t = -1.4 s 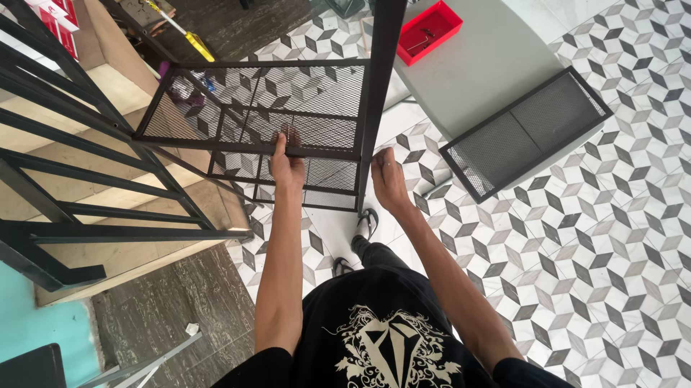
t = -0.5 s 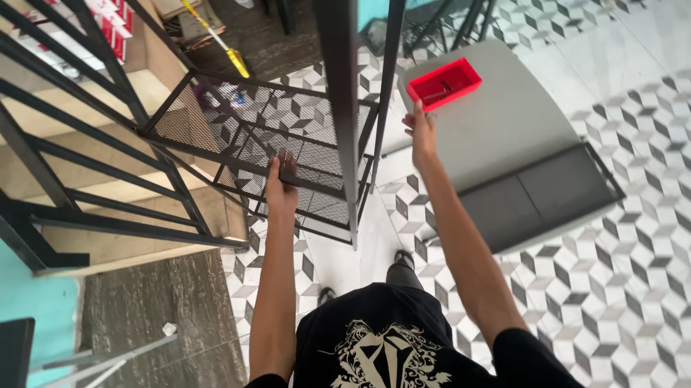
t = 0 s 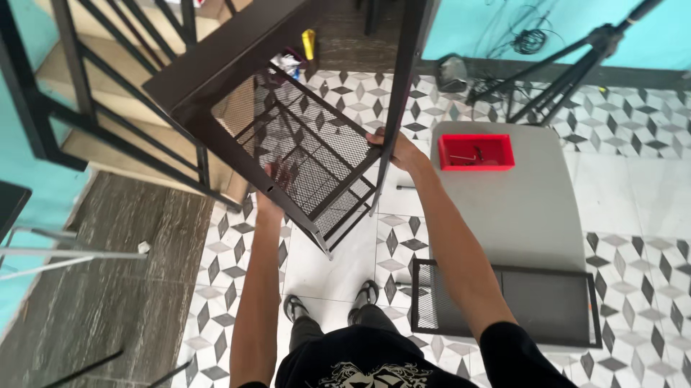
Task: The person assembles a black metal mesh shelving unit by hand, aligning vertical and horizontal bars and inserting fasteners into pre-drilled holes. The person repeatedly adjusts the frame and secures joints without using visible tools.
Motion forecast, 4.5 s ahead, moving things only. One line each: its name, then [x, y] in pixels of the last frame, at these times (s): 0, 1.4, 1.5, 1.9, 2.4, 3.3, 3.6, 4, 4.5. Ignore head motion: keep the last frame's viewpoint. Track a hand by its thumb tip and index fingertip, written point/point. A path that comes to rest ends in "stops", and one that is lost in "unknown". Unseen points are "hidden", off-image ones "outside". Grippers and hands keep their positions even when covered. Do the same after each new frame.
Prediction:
black metal mesh shelving unit: [302, 140] [307, 121] [310, 125] [319, 95] [321, 92] [305, 101] [316, 101] [316, 99] [324, 109]
small metal hex key: hidden [380, 149] [382, 152] [428, 165] [438, 157] [439, 188] [451, 197] hidden hidden
small black screw: hidden hidden hidden hidden hidden [448, 178] [455, 163] [458, 205] [424, 200]
left hand: [265, 171]/[274, 166] [310, 168]/[317, 165] [333, 155]/[343, 153] [334, 156]/[345, 151] [315, 151]/[324, 147] [303, 153]/[312, 149] [303, 150]/[312, 147] [304, 149]/[313, 147] [333, 154]/[339, 154]
right hand: [366, 136]/[376, 141] [365, 150]/[364, 154] [368, 153]/[365, 158] [429, 164]/[422, 170] [431, 162]/[438, 159] [445, 176]/[448, 182] [454, 172]/[458, 169] [455, 204]/[460, 204] [405, 209]/[404, 206]

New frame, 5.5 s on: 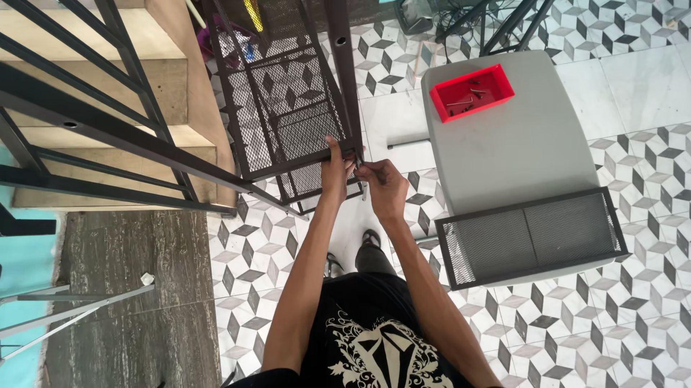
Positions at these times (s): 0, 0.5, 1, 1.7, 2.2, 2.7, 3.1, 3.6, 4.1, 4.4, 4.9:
black metal mesh shelving unit: [286, 108] [290, 110] [291, 114] [294, 109] [294, 108] [298, 106] stops
left hand: [329, 139]/[354, 149] [322, 144]/[347, 162] [323, 149]/[346, 155] [323, 149]/[349, 150] [324, 151]/[350, 150] [326, 152]/[352, 149] [324, 155]/[353, 154] [323, 153]/[356, 151] [345, 153]/[343, 147] [342, 154]/[346, 148] [341, 151]/[348, 151]

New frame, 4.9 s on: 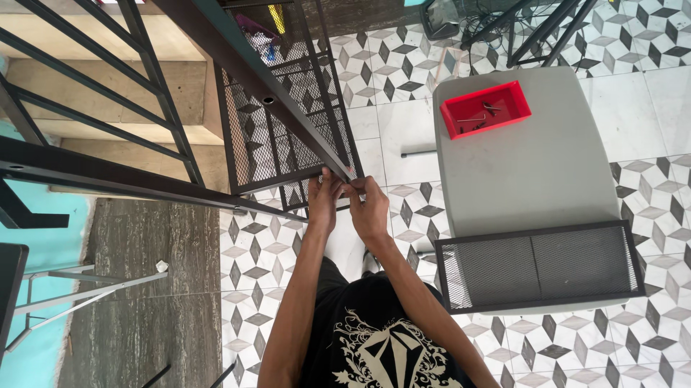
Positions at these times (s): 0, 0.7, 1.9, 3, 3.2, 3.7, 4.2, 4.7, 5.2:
black metal mesh shelving unit: [283, 119] [268, 132] [266, 130] [270, 127] [273, 127] [269, 130] [273, 122] [269, 126] [286, 131]
left hand: [325, 168]/[335, 166] [283, 193]/[295, 194] [274, 195]/[294, 197] [294, 191]/[289, 189] [294, 196]/[284, 189] [291, 203]/[282, 194] [294, 207]/[297, 204] [316, 212]/[316, 215] [336, 217]/[333, 220]
right hand: [346, 185]/[355, 186] [305, 215]/[311, 209] [304, 213]/[305, 211] [303, 209]/[313, 200] [307, 210]/[314, 185] [307, 211]/[305, 188] [306, 209]/[304, 187] [324, 207]/[318, 195] [340, 201]/[336, 199]

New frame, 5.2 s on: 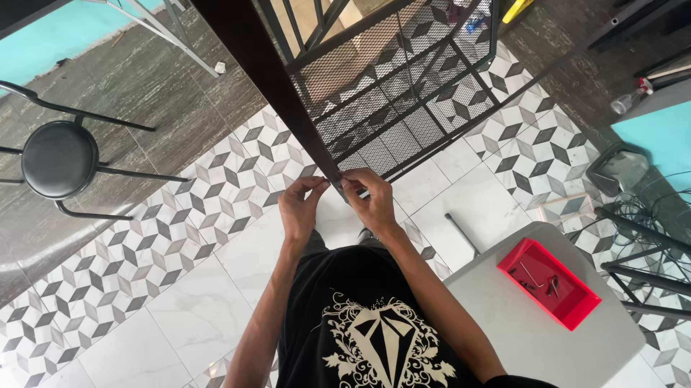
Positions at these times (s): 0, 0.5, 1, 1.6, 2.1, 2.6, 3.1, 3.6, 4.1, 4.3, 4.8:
black metal mesh shelving unit: [389, 92] [393, 89] [392, 89] [394, 81] [395, 82] [396, 83] [394, 74] [405, 72] stops
left hand: [326, 184]/[322, 182] [330, 185]/[327, 182] [327, 186]/[325, 181] [330, 181]/[329, 178] [330, 182]/[326, 180] [332, 181]/[328, 178] [329, 174]/[326, 171] [326, 171]/[321, 166] [321, 172]/[325, 168] [322, 175]/[327, 170] [329, 169]/[327, 167]
right hand: [342, 181]/[341, 176] [349, 182]/[345, 176] [350, 182]/[345, 174] [349, 180]/[345, 172] [348, 177]/[344, 171] [358, 165]/[351, 164] [349, 143]/[343, 150] [361, 136]/[351, 148] [361, 138]/[355, 156] stops

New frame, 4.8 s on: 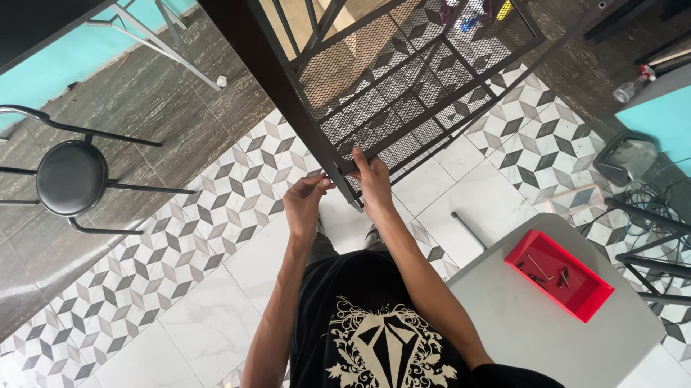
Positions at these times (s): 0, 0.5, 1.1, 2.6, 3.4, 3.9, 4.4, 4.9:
black metal mesh shelving unit: [394, 84] [398, 85] [399, 86] [372, 76] [369, 75] [371, 68] [369, 69] [370, 58]
left hand: [327, 182]/[325, 180] [328, 182]/[325, 182] [324, 183]/[324, 181] [309, 162]/[305, 157] [310, 160]/[310, 157] [312, 159]/[305, 151] [312, 160]/[304, 160] [326, 144]/[336, 143]
right hand: [357, 151]/[354, 165] [358, 150]/[351, 166] [362, 146]/[348, 161] [339, 145]/[341, 133] [341, 140]/[344, 131] [343, 139]/[347, 130] [340, 138]/[343, 131] [343, 148]/[348, 139]

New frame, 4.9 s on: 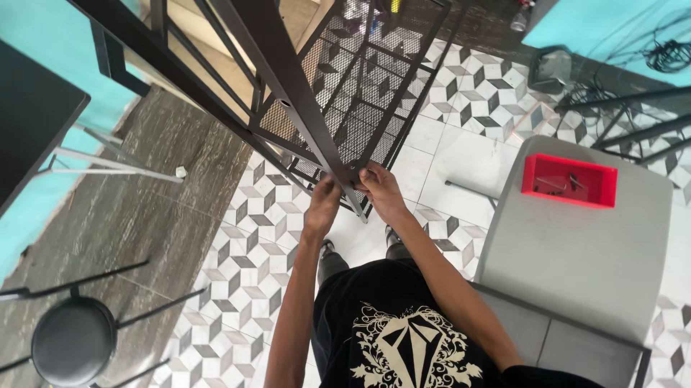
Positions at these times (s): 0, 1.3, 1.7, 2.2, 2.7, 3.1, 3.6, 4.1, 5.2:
black metal mesh shelving unit: [340, 92] [329, 108] [334, 110] [326, 105] [324, 105] [325, 106] [330, 105] stops
left hand: [342, 182]/[349, 176] [341, 175]/[349, 189] [342, 176]/[357, 195] [342, 177]/[355, 191] [342, 179]/[347, 182] [328, 180]/[332, 184] [318, 175]/[329, 182] [312, 172]/[323, 181] [313, 180]/[322, 180]
right hand: [364, 174]/[358, 166] [339, 199]/[332, 203] [354, 203]/[339, 202] [345, 198]/[331, 199] [327, 196]/[335, 201] [322, 199]/[336, 193] [318, 200]/[331, 197] [316, 200]/[338, 191] [319, 199]/[337, 184]

